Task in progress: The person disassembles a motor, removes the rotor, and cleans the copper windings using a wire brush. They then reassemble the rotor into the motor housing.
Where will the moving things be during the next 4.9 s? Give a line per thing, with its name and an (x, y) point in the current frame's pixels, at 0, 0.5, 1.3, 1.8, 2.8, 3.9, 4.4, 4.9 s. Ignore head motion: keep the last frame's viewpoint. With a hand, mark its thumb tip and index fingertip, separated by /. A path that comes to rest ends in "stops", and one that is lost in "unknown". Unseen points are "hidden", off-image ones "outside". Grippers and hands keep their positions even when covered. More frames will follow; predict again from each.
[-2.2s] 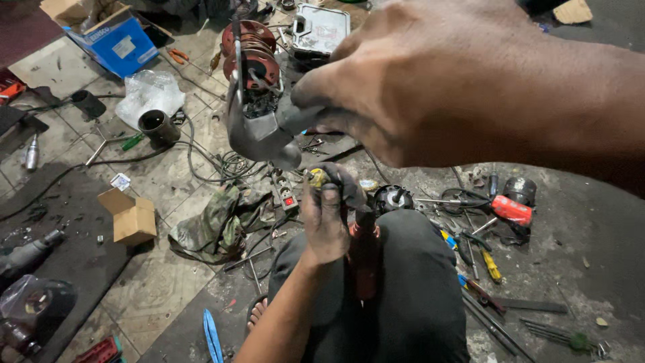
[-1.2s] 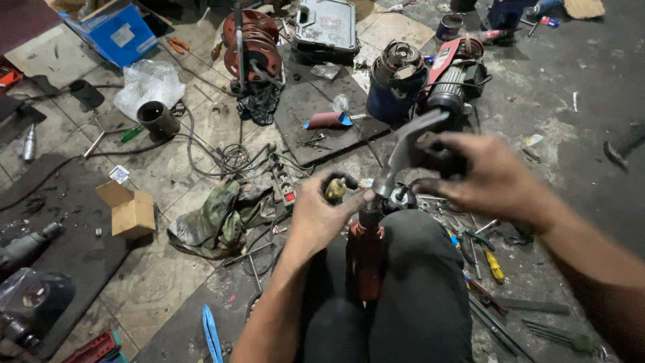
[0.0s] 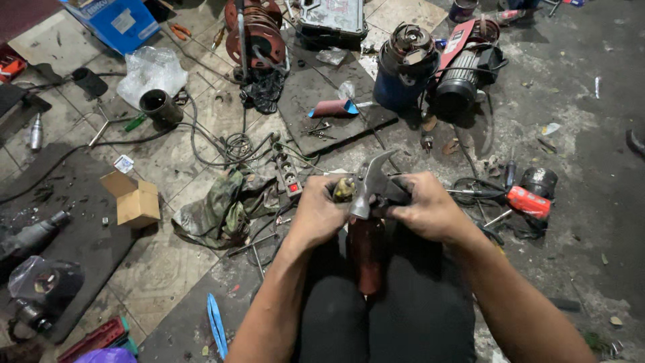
claw hammer: (379, 184) (432, 180) (446, 154) hidden (208, 113) hidden (506, 294) (522, 314)
yellow-handled screwdriver: (343, 190) (352, 191) (303, 183) (310, 186) (291, 196) (278, 211) (355, 187) (404, 175)
small round wire brush wheel: (375, 177) (375, 177) (375, 177) (375, 177) (375, 177) (375, 177) (379, 179) (440, 168)
left hand: (368, 201)/(362, 198) (379, 212)/(376, 196) (296, 186)/(323, 193) (318, 191)/(334, 188) (313, 196)/(322, 189) (310, 206)/(311, 197) (391, 192)/(377, 174) (438, 186)/(427, 160)
right hand: (387, 216)/(384, 200) (425, 207)/(426, 189) (484, 178)/(476, 163) (406, 147)/(382, 121) (342, 102)/(286, 61) (422, 144)/(399, 117) (497, 276)/(515, 293) (476, 226)/(473, 212)

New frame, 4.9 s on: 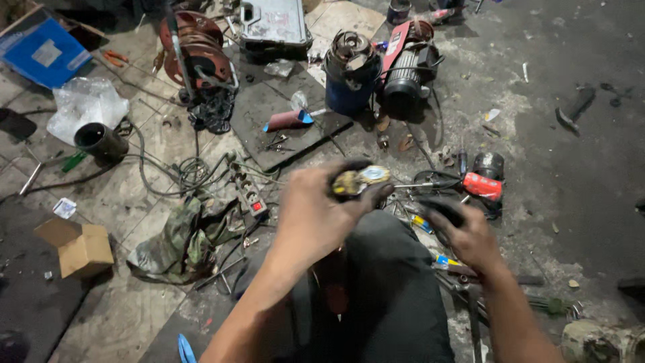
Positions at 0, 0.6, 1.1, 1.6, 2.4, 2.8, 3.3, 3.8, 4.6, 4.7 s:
yellow-handled screwdriver: (347, 185) (301, 211) (299, 217) (304, 235) (303, 267) (256, 235) (221, 318) (209, 318) (153, 318) (153, 318)
red electric drill: (331, 274) (333, 264) (324, 264) (326, 270) (326, 268) (330, 267) (330, 267) (330, 267) (328, 263) (327, 261)
left hand: (380, 191)/(367, 166) (333, 226)/(319, 196) (322, 228)/(316, 219) (318, 256)/(319, 230) (329, 272)/(321, 242) (282, 248)/(265, 212) (227, 307)/(219, 310) (229, 311)/(229, 312) (339, 254)/(327, 229) (338, 251)/(323, 226)
right hand: (433, 219)/(429, 206) (411, 203)/(408, 201) (413, 235)/(419, 241) (418, 240)/(420, 237) (427, 269)/(429, 263) (415, 259)/(419, 251) (410, 262)/(415, 251) (413, 266)/(421, 256) (334, 240)/(325, 221) (335, 239)/(329, 222)

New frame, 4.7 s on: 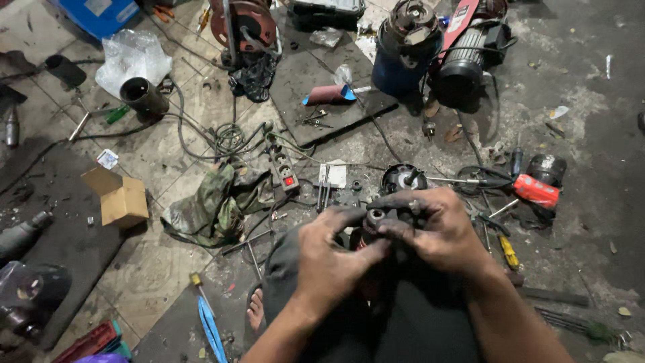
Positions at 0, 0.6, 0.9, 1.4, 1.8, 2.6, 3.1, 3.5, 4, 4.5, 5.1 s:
metal drill bit: (413, 207) (422, 207) (422, 209) (424, 208) (422, 206) (397, 164) (394, 190) stops
right hand: (383, 229)/(377, 209) (382, 234)/(377, 215) (385, 234)/(380, 212) (398, 225)/(384, 213) (397, 223)/(384, 209) (395, 186)/(369, 166) (389, 225)/(383, 199) (385, 227)/(381, 209) (385, 225)/(380, 213) stops

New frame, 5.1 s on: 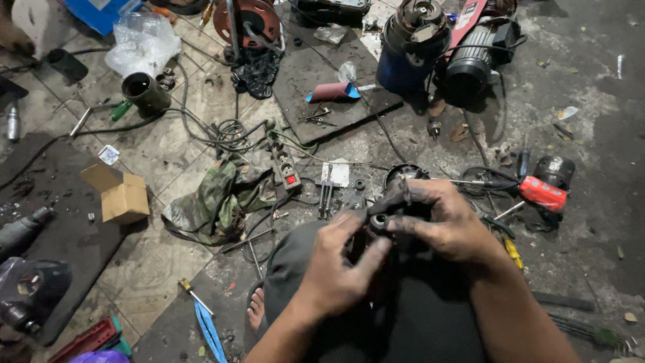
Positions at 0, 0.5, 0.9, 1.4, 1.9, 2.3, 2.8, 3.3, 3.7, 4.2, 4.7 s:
metal drill bit: (404, 190) (398, 196) (403, 197) (409, 196) (405, 185) (396, 174) (395, 177) (400, 206) (398, 197) (412, 197) (410, 223)
left hand: (389, 242)/(380, 221) (388, 241)/(374, 219) (383, 244)/(374, 224) (384, 245)/(378, 228) (383, 241)/(374, 217) (384, 242)/(380, 222) (386, 242)/(382, 215) (375, 241)/(381, 222) (378, 242)/(374, 228) (357, 224)/(363, 206) (389, 280)/(378, 250)
right hand: (390, 228)/(380, 214) (392, 225)/(380, 210) (390, 229)/(377, 216) (391, 230)/(378, 215) (400, 215)/(382, 194) (398, 187)/(372, 168) (395, 189)/(373, 172) (399, 231)/(383, 206) (391, 233)/(383, 197) (384, 252)/(390, 211) (381, 286)/(390, 248)

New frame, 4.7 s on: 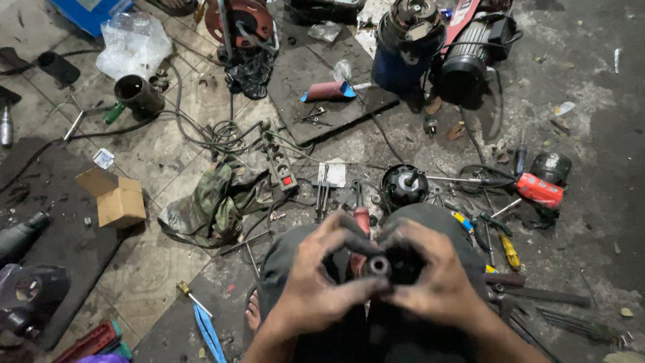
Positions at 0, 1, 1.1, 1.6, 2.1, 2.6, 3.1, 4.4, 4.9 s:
red electric drill: (367, 260) (364, 275) (367, 273) (364, 276) (365, 276) stops
metal drill bit: (403, 226) (399, 278) (407, 269) (425, 242) (439, 251) (433, 241) (402, 276) (401, 271) (409, 257)
left hand: (382, 284)/(372, 253) (386, 295)/(368, 268) (386, 302)/(371, 265) (387, 299)/(384, 278) (390, 301)/(387, 259) (390, 293)/(387, 250) (382, 300)/(388, 263) (385, 297)/(371, 258) (381, 304)/(382, 250)
right hand: (375, 289)/(384, 251) (391, 302)/(370, 264) (403, 295)/(390, 256) (414, 263)/(393, 251) (411, 277)/(400, 257) (421, 270)/(409, 251) (413, 293)/(387, 258) (376, 294)/(387, 265) (406, 291)/(394, 249)

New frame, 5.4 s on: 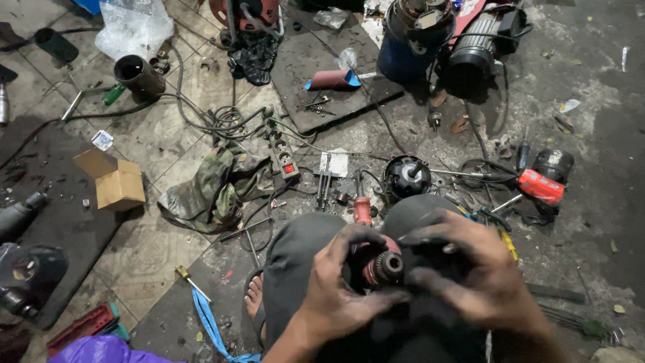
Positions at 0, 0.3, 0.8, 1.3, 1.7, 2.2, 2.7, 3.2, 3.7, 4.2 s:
red electric drill: (377, 264) (374, 262) (377, 254) (379, 257) (375, 251) (376, 252) (374, 249) (376, 251) (374, 246) (380, 252)
metal drill bit: (446, 248) (422, 242) (422, 206) (418, 210) (415, 212) hidden hidden hidden hidden hidden
left hand: (396, 290)/(379, 242) (385, 280)/(386, 239) (387, 250)/(376, 217) (381, 248)/(373, 211) (404, 257)/(367, 212) (395, 245)/(385, 215) (393, 241)/(380, 222) (393, 244)/(383, 228) (399, 249)/(390, 219) (396, 240)/(387, 218)
right hand: (416, 276)/(415, 240) (385, 276)/(395, 242) (383, 243)/(395, 216) (402, 244)/(393, 219) (399, 251)/(394, 216) (397, 258)/(389, 218) (398, 252)/(381, 210) (401, 254)/(385, 209) (390, 260)/(387, 226) (396, 250)/(387, 205)

